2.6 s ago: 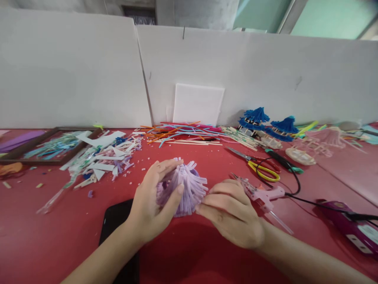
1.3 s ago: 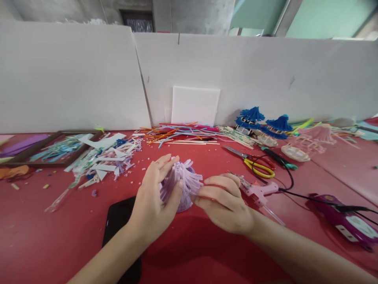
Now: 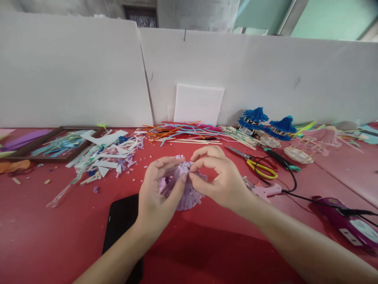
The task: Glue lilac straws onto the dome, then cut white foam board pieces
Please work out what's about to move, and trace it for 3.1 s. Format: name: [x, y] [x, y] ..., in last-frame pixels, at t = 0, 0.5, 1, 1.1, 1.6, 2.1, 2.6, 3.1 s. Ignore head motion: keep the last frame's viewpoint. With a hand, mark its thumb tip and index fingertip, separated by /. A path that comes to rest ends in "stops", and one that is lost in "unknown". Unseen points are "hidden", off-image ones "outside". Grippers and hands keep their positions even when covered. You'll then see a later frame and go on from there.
left hand: [183, 176]/[176, 162] [184, 175]/[176, 163] [183, 176]/[175, 162] [183, 176]/[175, 162] [181, 176]/[174, 157] [184, 175]/[182, 162] [186, 174]/[182, 160] [177, 181]/[171, 154]
right hand: [193, 173]/[191, 175] [194, 169]/[191, 176] [191, 170]/[197, 168] [191, 169]/[196, 165] [195, 168]/[195, 165] [198, 200]/[200, 197] [202, 191]/[200, 197] [211, 200]/[205, 200]

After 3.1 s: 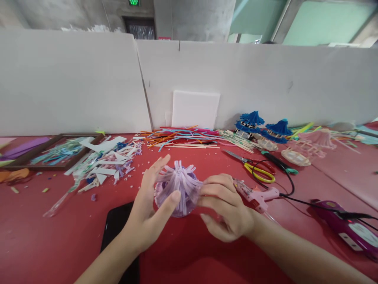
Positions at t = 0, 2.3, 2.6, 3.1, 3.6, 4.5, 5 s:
lilac pavilion model: [180, 189] [178, 205] [180, 203] [179, 195] stops
left hand: [173, 188]/[166, 161] [180, 221]/[154, 185] [181, 212]/[159, 176] unknown
right hand: [206, 207]/[200, 207] [177, 216]/[176, 174] [186, 237]/[190, 161] [190, 186]/[182, 168] [184, 191]/[181, 173] [185, 190]/[182, 178] [211, 162]/[213, 180]

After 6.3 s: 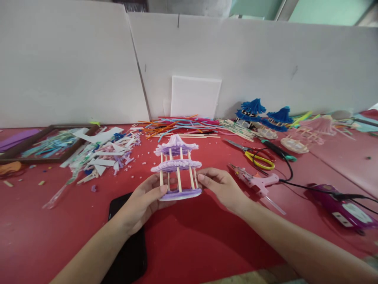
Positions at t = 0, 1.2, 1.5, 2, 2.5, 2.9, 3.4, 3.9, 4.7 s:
lilac pavilion model: [177, 169] [187, 180] [188, 183] [188, 184] [190, 184] [187, 183] [185, 185] [189, 192] [180, 179]
left hand: [170, 184]/[172, 177] [178, 203]/[175, 175] [180, 206]/[176, 176] [180, 206]/[174, 179] [180, 206]/[174, 179] [179, 204]/[173, 176] [182, 208]/[175, 176] [183, 208]/[175, 179] [175, 200]/[165, 171]
right hand: [197, 176]/[195, 180] [228, 153]/[224, 161] [225, 158]/[221, 162] [212, 173]/[210, 174] [235, 151]/[235, 157] [214, 174]/[208, 169] [230, 153]/[228, 162] [223, 182]/[214, 169] [228, 157]/[227, 167]

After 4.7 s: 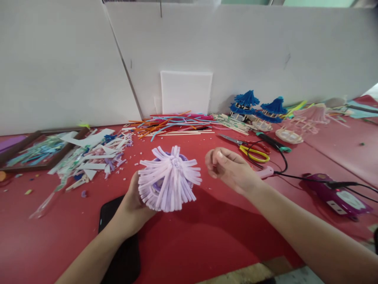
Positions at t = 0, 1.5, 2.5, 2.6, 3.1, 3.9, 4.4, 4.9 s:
lilac pavilion model: [169, 180] [179, 164] stops
left hand: [166, 202]/[155, 173] [182, 202]/[192, 200] [199, 209]/[185, 214] [191, 203]/[179, 205] [152, 178]/[154, 162] [183, 211]/[199, 198] [188, 206]/[198, 203] [189, 219]/[213, 217]
right hand: [217, 154]/[218, 164] [204, 178]/[184, 215] [244, 142]/[184, 169] [252, 143]/[186, 171] [238, 168]/[183, 179] unknown

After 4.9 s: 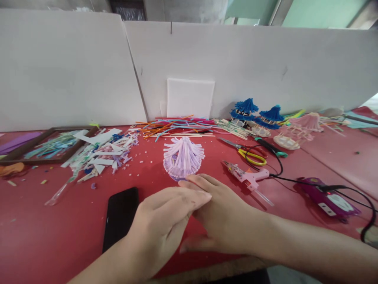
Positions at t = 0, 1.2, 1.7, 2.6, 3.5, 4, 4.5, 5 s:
lilac pavilion model: [183, 159] [182, 158] [223, 110] [240, 126] [241, 125] stops
white foam board sheet: [190, 99] [190, 99] [190, 99] [190, 99] [190, 99] [185, 101] [177, 39] [187, 176]
left hand: [189, 202]/[209, 201] [113, 155]/[112, 152] [113, 155]/[115, 153] [123, 159]/[123, 159] [123, 165]/[124, 176] [124, 166]/[125, 178] [125, 165]/[128, 169] [139, 167]/[138, 156]
right hand: [179, 255]/[177, 199] [185, 140]/[181, 138] [227, 91]/[228, 91] [236, 108]/[240, 104] [185, 86]/[186, 82] [187, 86]/[188, 81] [201, 19]/[202, 15] [221, 160]/[214, 158]

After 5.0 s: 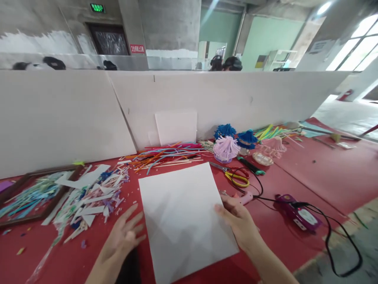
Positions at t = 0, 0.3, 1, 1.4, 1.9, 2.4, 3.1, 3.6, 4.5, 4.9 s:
white foam board sheet: [186, 221] [176, 229] [177, 231] [176, 229] [176, 229] [176, 229] [184, 223] stops
pink hot glue gun: [243, 199] [243, 199] [251, 184] [248, 180] [245, 213] [247, 200] stops
green and black utility knife: [250, 166] [250, 166] [250, 166] [250, 166] [250, 166] [250, 166] [260, 155] [252, 198] [188, 213] [187, 212]
left hand: [139, 224]/[135, 204] [140, 226]/[128, 208] [148, 238]/[142, 219] [144, 235]/[140, 221] [144, 234]/[140, 222] [154, 239]/[144, 218] [172, 244]/[171, 219] [182, 247]/[176, 223] [174, 208]/[173, 194] [173, 209]/[172, 192]
right hand: [214, 203]/[208, 198] [231, 213]/[222, 200] [248, 195]/[245, 192] [244, 196]/[243, 194] [260, 209]/[243, 197] [266, 178]/[251, 173] [250, 151]/[249, 149] [236, 181]/[230, 171] [179, 201]/[173, 189] [177, 200]/[172, 188]

